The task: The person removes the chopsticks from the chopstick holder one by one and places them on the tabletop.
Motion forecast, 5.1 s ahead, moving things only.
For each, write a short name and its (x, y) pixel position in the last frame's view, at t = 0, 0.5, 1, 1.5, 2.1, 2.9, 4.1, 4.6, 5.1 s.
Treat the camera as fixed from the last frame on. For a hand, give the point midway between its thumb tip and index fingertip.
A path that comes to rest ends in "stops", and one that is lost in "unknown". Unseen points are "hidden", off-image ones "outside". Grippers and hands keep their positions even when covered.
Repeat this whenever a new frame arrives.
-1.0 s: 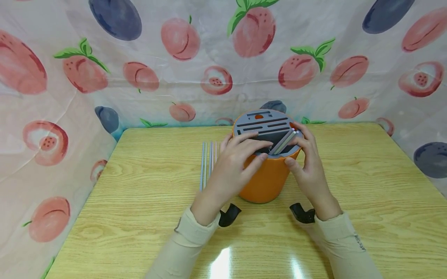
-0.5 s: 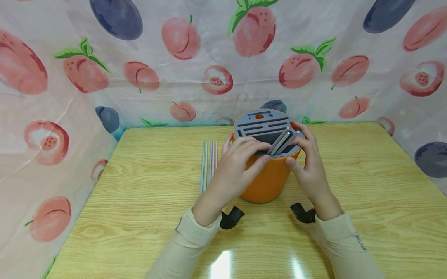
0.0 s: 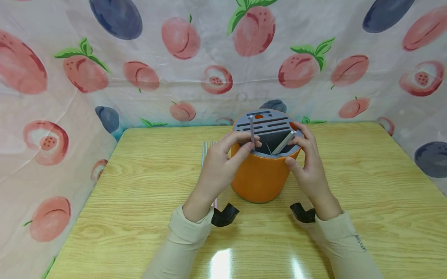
purple chopstick: (252, 133) (242, 133) (207, 124) (169, 118) (198, 134) (204, 155) (208, 173) stops
left hand: (258, 144) (250, 141) (206, 119) (161, 110) (198, 121) (205, 136) (211, 155) (212, 153) (221, 136)

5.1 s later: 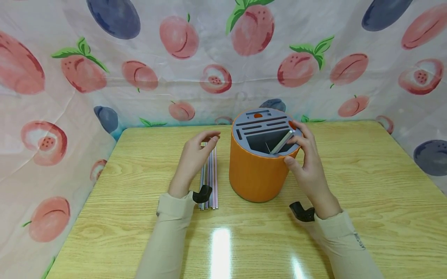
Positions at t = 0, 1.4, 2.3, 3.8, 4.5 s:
green chopstick: (281, 143) (267, 139) (217, 127) (194, 128) (204, 156)
left hand: (220, 135) (269, 149) (225, 129) (196, 117) (208, 134)

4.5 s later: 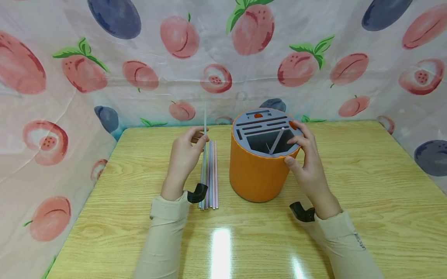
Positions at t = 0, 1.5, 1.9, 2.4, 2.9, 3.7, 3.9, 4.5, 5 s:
green chopstick: (205, 155) (205, 172) stops
purple chopstick: (277, 141) (277, 141) (277, 141) (277, 141) (277, 141) (278, 142) (277, 141) (244, 134) (226, 134)
left hand: (209, 133) (211, 156) (214, 152) (224, 134) (247, 143) (273, 158) (271, 158) (253, 145) (237, 138)

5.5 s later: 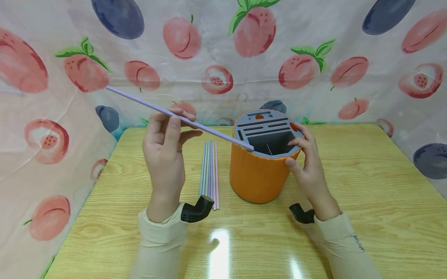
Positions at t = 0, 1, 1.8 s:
purple chopstick: (180, 118) (204, 143) (215, 156)
left hand: (184, 114) (209, 132) (218, 141)

